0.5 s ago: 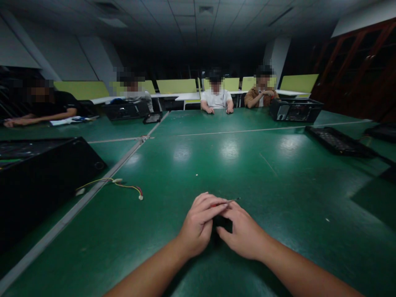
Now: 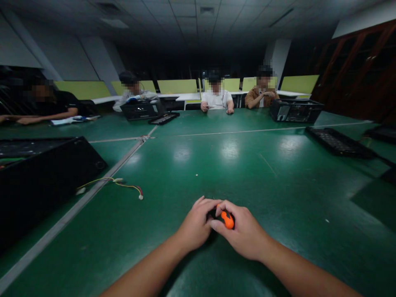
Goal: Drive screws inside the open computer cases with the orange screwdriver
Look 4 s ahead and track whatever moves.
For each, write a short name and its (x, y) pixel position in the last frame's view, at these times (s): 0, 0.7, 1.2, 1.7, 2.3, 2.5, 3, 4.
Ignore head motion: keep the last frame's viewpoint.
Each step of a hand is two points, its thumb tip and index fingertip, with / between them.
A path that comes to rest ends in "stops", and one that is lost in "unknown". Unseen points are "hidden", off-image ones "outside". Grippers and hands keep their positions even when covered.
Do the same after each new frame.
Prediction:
orange and black screwdriver: (225, 218) (218, 221) (216, 220) (217, 225) (218, 225) (218, 224) (218, 225) (221, 227)
left hand: (211, 220)/(225, 203) (212, 218)/(224, 201) (214, 218)/(225, 203) (209, 213)/(223, 196) (210, 215)/(224, 202) (207, 211)/(222, 197) (208, 211)/(223, 198) (207, 215)/(222, 203)
right hand: (214, 226)/(217, 221) (212, 244)/(209, 216) (212, 232)/(209, 216) (216, 220)/(208, 225) (215, 219)/(209, 222) (216, 219)/(213, 230) (215, 219)/(219, 237) (217, 215)/(222, 233)

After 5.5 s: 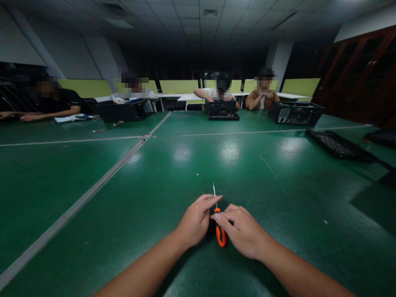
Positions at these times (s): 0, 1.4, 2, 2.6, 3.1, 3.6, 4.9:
orange and black screwdriver: (219, 225) (218, 225) (219, 227) (219, 225) (219, 226) (264, 218) outside
open black computer case: hidden hidden hidden (378, 184) (378, 184) (378, 184) (188, 215)
left hand: (209, 210)/(224, 200) (209, 210)/(224, 198) (210, 214)/(225, 203) (208, 210)/(223, 199) (208, 212)/(222, 201) (248, 206)/(246, 175) (181, 172)/(177, 172)
right hand: (216, 216)/(222, 236) (215, 218)/(222, 237) (217, 215)/(220, 232) (216, 217)/(221, 234) (216, 218)/(211, 225) (260, 238)/(257, 207) outside/(378, 247)

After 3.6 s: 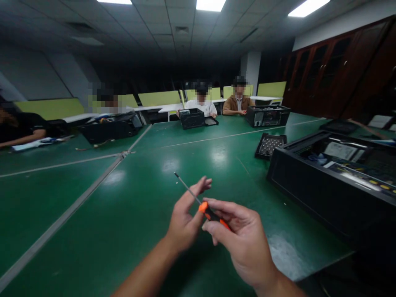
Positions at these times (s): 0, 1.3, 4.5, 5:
orange and black screwdriver: (207, 211) (319, 243) (159, 183) (158, 186)
open black computer case: (337, 183) (149, 223) (133, 227) (138, 227)
left hand: (205, 205)/(203, 179) (146, 186)/(146, 186) (52, 226)/(93, 219) unknown
right hand: (202, 228)/(203, 204) (319, 233)/(304, 218) (160, 180)/(154, 172) (158, 185)/(153, 178)

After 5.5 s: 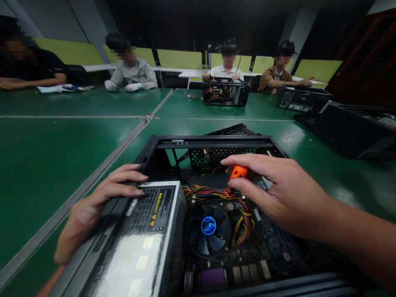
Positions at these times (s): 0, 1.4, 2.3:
orange and black screwdriver: (235, 179) (239, 228) (238, 232)
left hand: (126, 203)/(138, 195) (96, 209)/(141, 197) (98, 211)/(141, 199)
right hand: (234, 181)/(222, 166) (266, 237)/(230, 215) (264, 240)/(225, 218)

